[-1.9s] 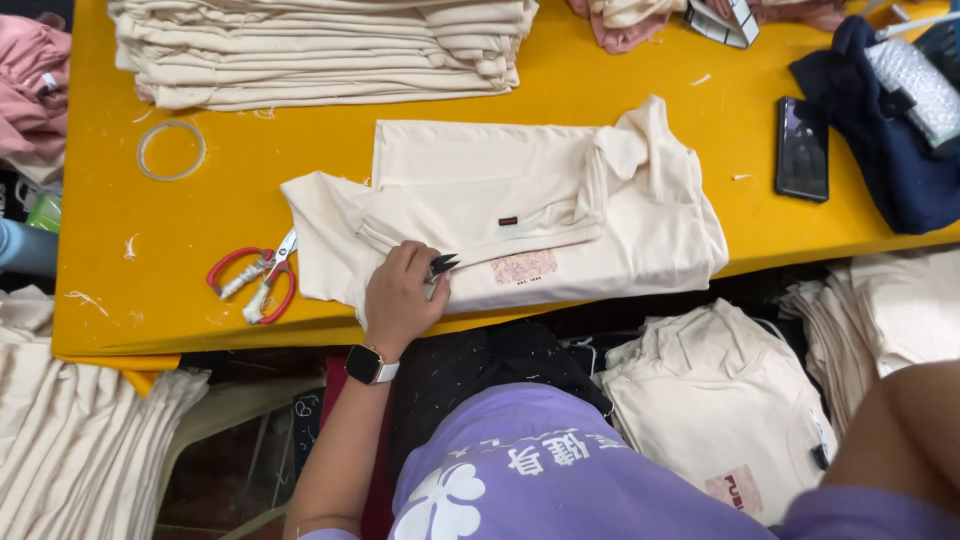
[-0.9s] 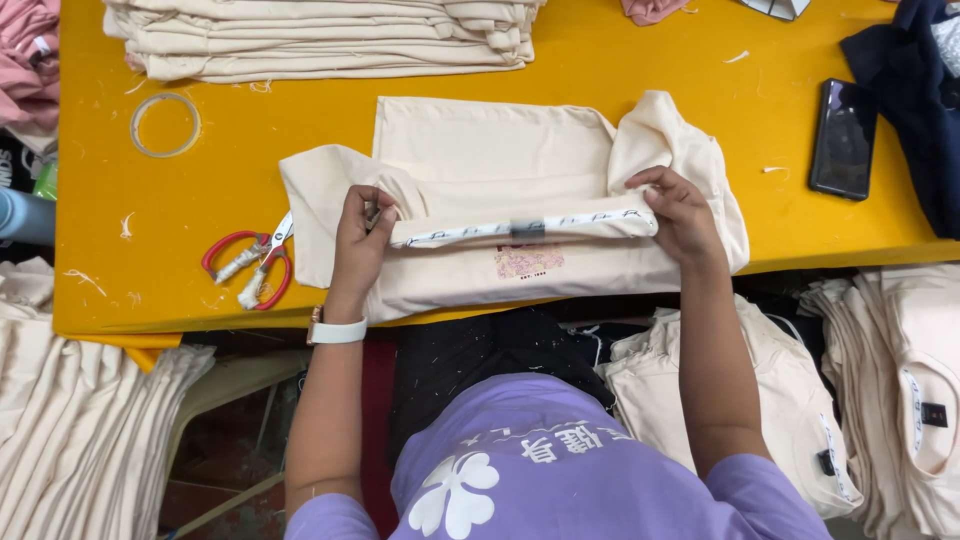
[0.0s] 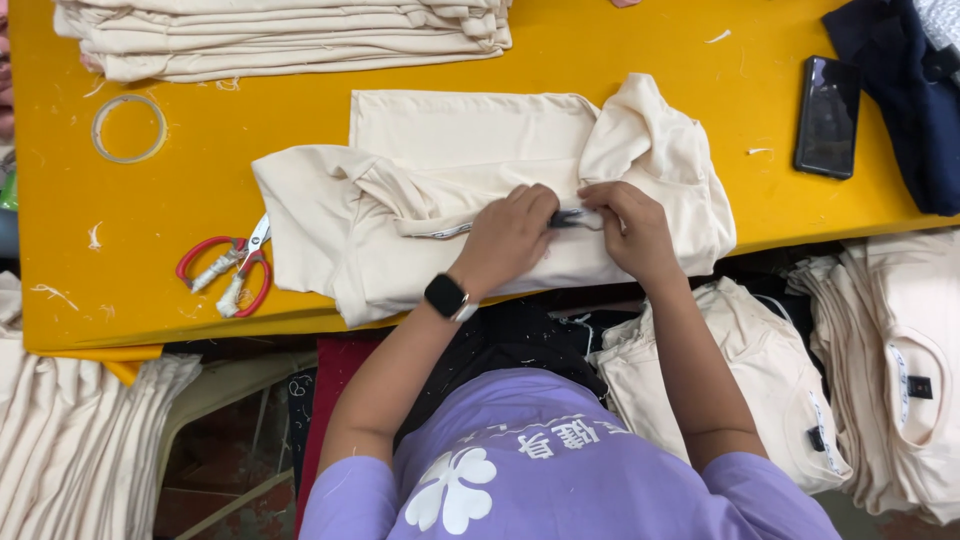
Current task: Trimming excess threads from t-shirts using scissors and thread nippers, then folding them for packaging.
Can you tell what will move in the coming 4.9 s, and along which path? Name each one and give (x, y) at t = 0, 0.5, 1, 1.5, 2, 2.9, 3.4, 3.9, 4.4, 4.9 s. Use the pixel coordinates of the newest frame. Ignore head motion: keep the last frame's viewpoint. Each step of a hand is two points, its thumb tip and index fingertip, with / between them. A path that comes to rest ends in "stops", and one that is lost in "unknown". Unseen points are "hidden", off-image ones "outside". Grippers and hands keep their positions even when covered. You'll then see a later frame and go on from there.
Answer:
black thread nippers: (555, 219) (539, 203) (543, 201) (553, 200) (536, 207) (555, 210) (555, 209) (555, 210) (544, 203) (543, 198)
left hand: (548, 234)/(555, 206) (536, 219)/(540, 198) (553, 210)/(545, 195) (556, 204)/(552, 193) (551, 229)/(538, 201) (557, 218)/(550, 206) (558, 216)/(550, 206) (557, 218)/(552, 205) (555, 214)/(543, 198) (548, 212)/(547, 186)
right hand: (598, 205)/(582, 206) (578, 213)/(570, 214) (589, 192)/(583, 197) (610, 180)/(600, 189) (565, 218)/(571, 213) (565, 222)/(572, 214) (566, 223)/(573, 215) (564, 221)/(571, 214) (584, 210)/(581, 215) (568, 218)/(573, 213)

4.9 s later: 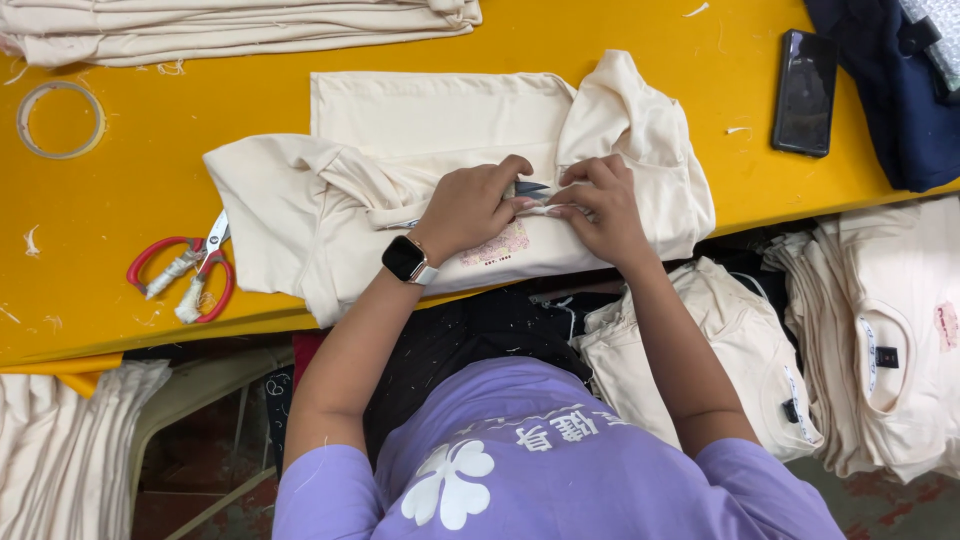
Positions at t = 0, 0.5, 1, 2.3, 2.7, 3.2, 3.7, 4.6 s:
cream FUBU t-shirt: (465, 189) (466, 191) (467, 188) (485, 199) (488, 202) stops
black thread nippers: (522, 189) (545, 199) (162, 148) (153, 175) stops
left hand: (528, 202)/(526, 174) (549, 209)/(541, 193) (166, 171)/(146, 138) (460, 153)/(447, 172) (436, 185)/(414, 185) (399, 248)/(382, 246) (458, 311)/(425, 286) (322, 249)/(306, 230)
right hand: (549, 207)/(553, 202) (549, 213)/(557, 207) (604, 193)/(599, 181) (565, 214)/(541, 212) (578, 207)/(548, 197) (588, 194)/(641, 156) (406, 233)/(386, 213) (446, 245)/(446, 247)

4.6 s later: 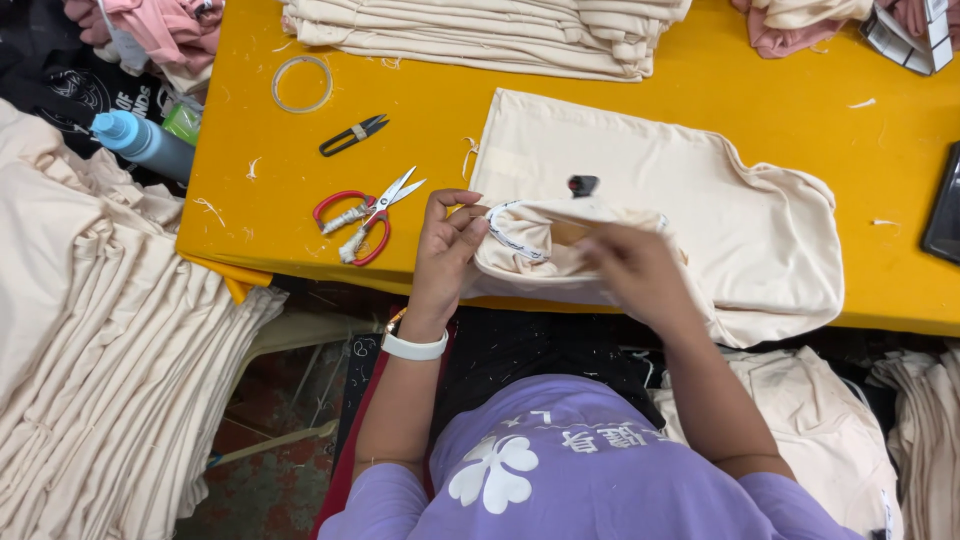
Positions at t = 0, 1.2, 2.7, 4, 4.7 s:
cream FUBU t-shirt: (638, 222) (656, 202) (627, 204) (628, 213) (631, 215)
left hand: (482, 221)/(472, 203) (472, 66)/(483, 41) (559, 188)/(535, 138) (590, 229)/(570, 199) (556, 279)/(553, 276)
right hand: (581, 247)/(577, 250) (877, 216)/(883, 212) (658, 211)/(655, 176) (646, 205)/(640, 212) (662, 329)/(676, 317)

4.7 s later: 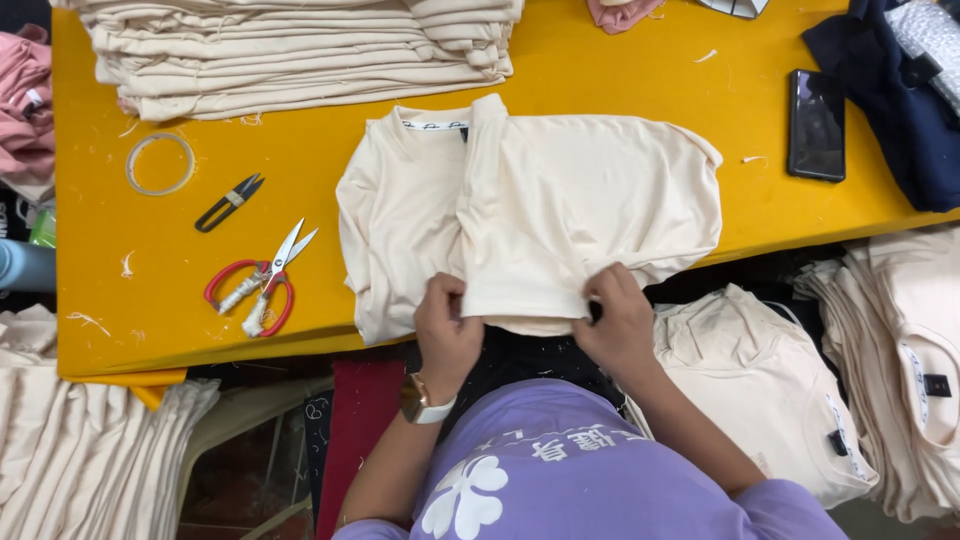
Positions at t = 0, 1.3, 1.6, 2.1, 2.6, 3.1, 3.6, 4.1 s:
red-handled scissors: (266, 279) (266, 279) (266, 279) (266, 279) (258, 277) (371, 279) (493, 284) (504, 280)
left hand: (468, 295)/(463, 293) (445, 250)/(440, 201) (484, 274)/(509, 252) (458, 251)/(455, 225) (253, 299)/(235, 289) (396, 294)/(388, 262) (493, 318)/(486, 279) (496, 318)/(493, 282)
right hand: (584, 313)/(591, 299) (658, 207)/(618, 189) (705, 202)/(675, 256) (686, 207)/(649, 201) (545, 237)/(562, 158) (537, 229)/(577, 196) (541, 239)/(558, 193) (537, 250)/(559, 194)

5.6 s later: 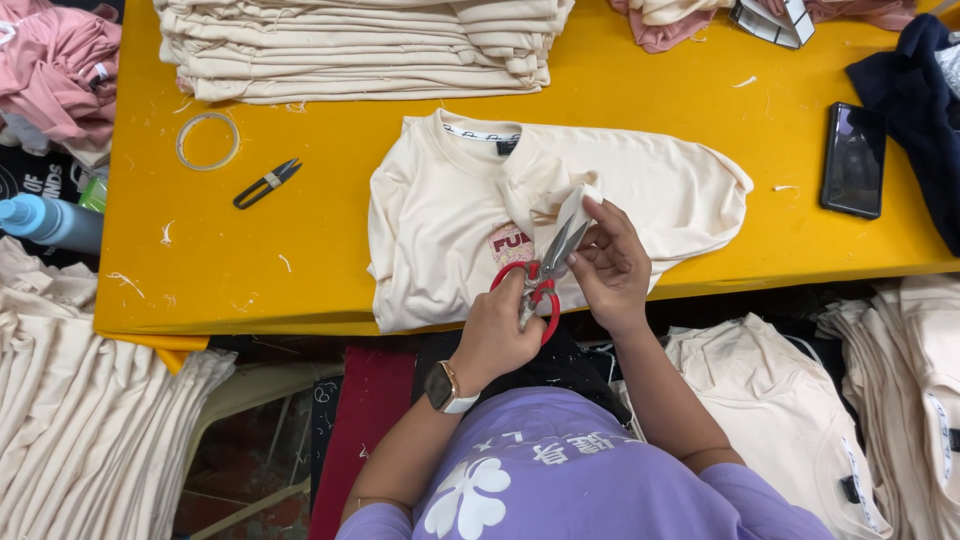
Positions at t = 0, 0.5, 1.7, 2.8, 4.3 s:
left hand: (528, 317)/(534, 289) (525, 326)/(528, 299) (539, 316)/(544, 287) (547, 316)/(546, 288) (549, 317)/(554, 289)

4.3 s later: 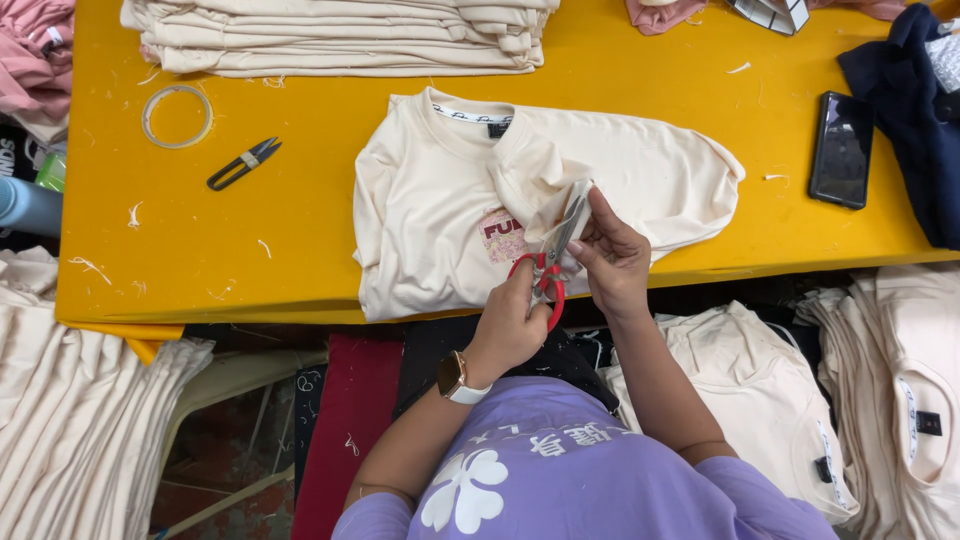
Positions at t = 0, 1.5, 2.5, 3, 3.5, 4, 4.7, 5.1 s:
red-handled scissors: (549, 266) (519, 242) (528, 282) (534, 278) stops
left hand: (543, 306)/(548, 278) (554, 264)/(534, 240) (522, 315)/(521, 292) (526, 316)/(528, 289) (525, 312)/(530, 289) (536, 301)/(543, 275) (522, 314)/(522, 290) (524, 314)/(527, 289)
right hand: (571, 247)/(596, 197) (591, 232)/(637, 155) (562, 242)/(588, 192) (562, 243)/(591, 195) (569, 238)/(589, 199) (561, 240)/(583, 193) (563, 238)/(587, 184) (566, 238)/(596, 183)

